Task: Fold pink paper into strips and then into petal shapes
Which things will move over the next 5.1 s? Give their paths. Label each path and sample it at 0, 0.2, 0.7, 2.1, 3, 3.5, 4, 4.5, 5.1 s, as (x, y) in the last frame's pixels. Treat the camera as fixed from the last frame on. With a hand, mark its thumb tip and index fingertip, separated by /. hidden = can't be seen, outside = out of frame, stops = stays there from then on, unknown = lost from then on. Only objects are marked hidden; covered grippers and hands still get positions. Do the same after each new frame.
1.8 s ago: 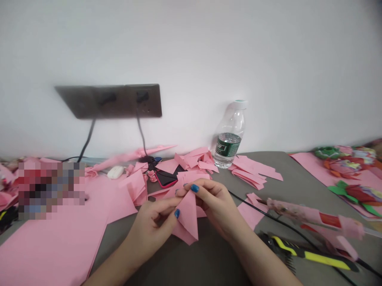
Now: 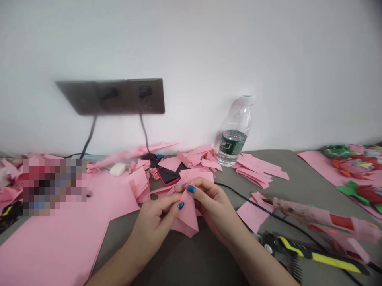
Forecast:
folded pink paper piece: (187, 214) (188, 215) (191, 221) (187, 222) (186, 227) (184, 225) (190, 228) (193, 223) (191, 209)
left hand: (182, 201)/(189, 212) (183, 203)/(189, 217) (185, 204)/(192, 218) (185, 202)/(192, 212) (186, 204)/(191, 209) (184, 202)/(191, 205) (182, 203)/(173, 226) (179, 204)/(168, 224) (178, 202)/(181, 218)
right hand: (187, 186)/(187, 190) (189, 184)/(188, 189) (190, 183)/(192, 190) (184, 191)/(186, 198) (186, 188)/(190, 200) (184, 189)/(187, 200) (186, 189)/(189, 200) (193, 182)/(195, 191) (182, 192)/(182, 198)

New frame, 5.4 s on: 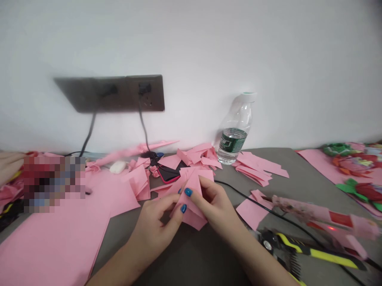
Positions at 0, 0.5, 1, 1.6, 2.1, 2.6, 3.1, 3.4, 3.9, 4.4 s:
folded pink paper piece: (193, 204) (192, 205) (191, 208) (191, 206) (192, 207) (191, 207) (188, 205) (189, 208) (194, 219) (189, 240)
left hand: (184, 204)/(193, 207) (183, 202)/(193, 208) (180, 202)/(176, 225) (177, 202)/(178, 222) (178, 202)/(170, 223) (178, 202)/(169, 223) (177, 199)/(171, 220) (177, 199)/(171, 220) (180, 208)/(170, 226) (179, 198)/(175, 214)
right hand: (184, 188)/(186, 195) (184, 189)/(186, 195) (195, 178)/(197, 186) (184, 193)/(185, 198) (195, 180)/(187, 182) (204, 170)/(194, 171) (193, 179)/(195, 190) (195, 179)/(200, 191) (191, 182)/(201, 193) (174, 207)/(188, 215)

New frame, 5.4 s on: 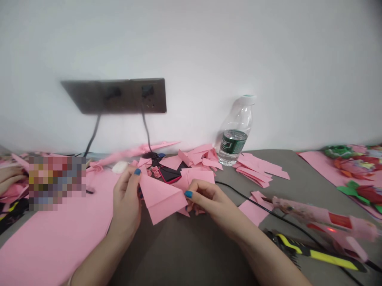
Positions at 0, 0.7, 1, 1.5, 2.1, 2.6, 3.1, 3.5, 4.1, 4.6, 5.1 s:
folded pink paper piece: (162, 198) (181, 188) (182, 188) (183, 187) (186, 188) (182, 194) (191, 208) stops
left hand: (142, 170)/(138, 183) (177, 187)/(169, 197) (175, 188)/(172, 194) (174, 185)/(175, 197) (175, 185)/(175, 199) (176, 192)/(165, 207) (182, 205)/(169, 216) (181, 209)/(168, 219) (180, 212)/(169, 221) (184, 208)/(170, 223) (182, 203)/(170, 220)
right hand: (184, 191)/(192, 202) (190, 179)/(192, 185) (186, 184)/(188, 192) (187, 184)/(190, 193) (186, 185)/(189, 193) (181, 191)/(186, 198) (186, 186)/(190, 194) (199, 175)/(197, 179) (184, 191)/(195, 203) (183, 189)/(193, 202) (182, 189)/(191, 201)

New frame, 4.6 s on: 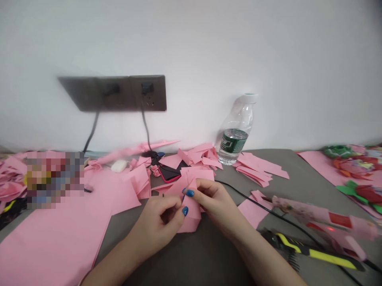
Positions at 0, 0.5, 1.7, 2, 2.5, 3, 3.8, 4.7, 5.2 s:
folded pink paper piece: (190, 209) (190, 209) (187, 203) (202, 219) (190, 213) (190, 208) (188, 204) (186, 198) (187, 199)
left hand: (183, 207)/(170, 223) (182, 202)/(170, 219) (176, 198)/(173, 215) (182, 193)/(184, 191) (175, 187)/(177, 192) (170, 182)/(170, 182) (172, 182)/(165, 190) (159, 175)/(166, 180) (169, 181)/(166, 184)
right hand: (183, 189)/(193, 201) (182, 188)/(191, 201) (189, 184)/(190, 183) (184, 197)/(182, 196) (182, 191)/(186, 198) (183, 190)/(190, 201) (183, 192)/(185, 200) (186, 185)/(188, 197) (185, 187)/(188, 193)

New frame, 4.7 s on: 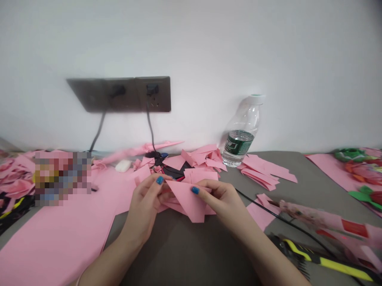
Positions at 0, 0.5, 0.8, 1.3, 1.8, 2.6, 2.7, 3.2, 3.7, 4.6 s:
folded pink paper piece: (190, 199) (191, 200) (192, 202) (194, 206) (192, 206) (187, 212) (187, 212) (185, 216) (187, 207) (180, 206)
left hand: (164, 176)/(170, 180) (173, 182)/(170, 185) (173, 181)/(171, 186) (172, 179)/(171, 187) (165, 179)/(166, 196) (151, 172)/(156, 188) (158, 174)/(160, 190) (162, 180)/(161, 192) (156, 174)/(156, 188) (173, 185)/(168, 200)
right hand: (190, 186)/(192, 198) (190, 188)/(192, 194) (190, 188)/(193, 196) (192, 187)/(201, 198) (192, 186)/(201, 199) (187, 193)/(199, 206) (187, 193)/(199, 206) (185, 194)/(196, 207) (190, 189)/(201, 202) (187, 194)/(200, 205)

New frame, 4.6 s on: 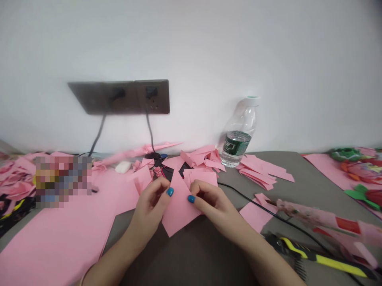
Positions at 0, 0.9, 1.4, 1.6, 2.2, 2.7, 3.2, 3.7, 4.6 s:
folded pink paper piece: (179, 206) (179, 223) (180, 229) (179, 229) (180, 230) (183, 220) (187, 198) (189, 193) (190, 201)
left hand: (172, 186)/(167, 200) (178, 191)/(177, 207) (169, 185)/(160, 205) (170, 186)/(158, 205) (169, 184)/(160, 204) (173, 187)/(167, 207) (179, 190)/(168, 209) (179, 188)/(174, 212) (175, 188)/(177, 189)
right hand: (186, 194)/(198, 205) (182, 209)/(201, 214) (183, 213)/(202, 218) (184, 214)/(202, 217) (185, 213)/(201, 217) (187, 205)/(202, 210) (194, 189)/(206, 201) (199, 186)/(210, 195) (190, 188)/(192, 194)

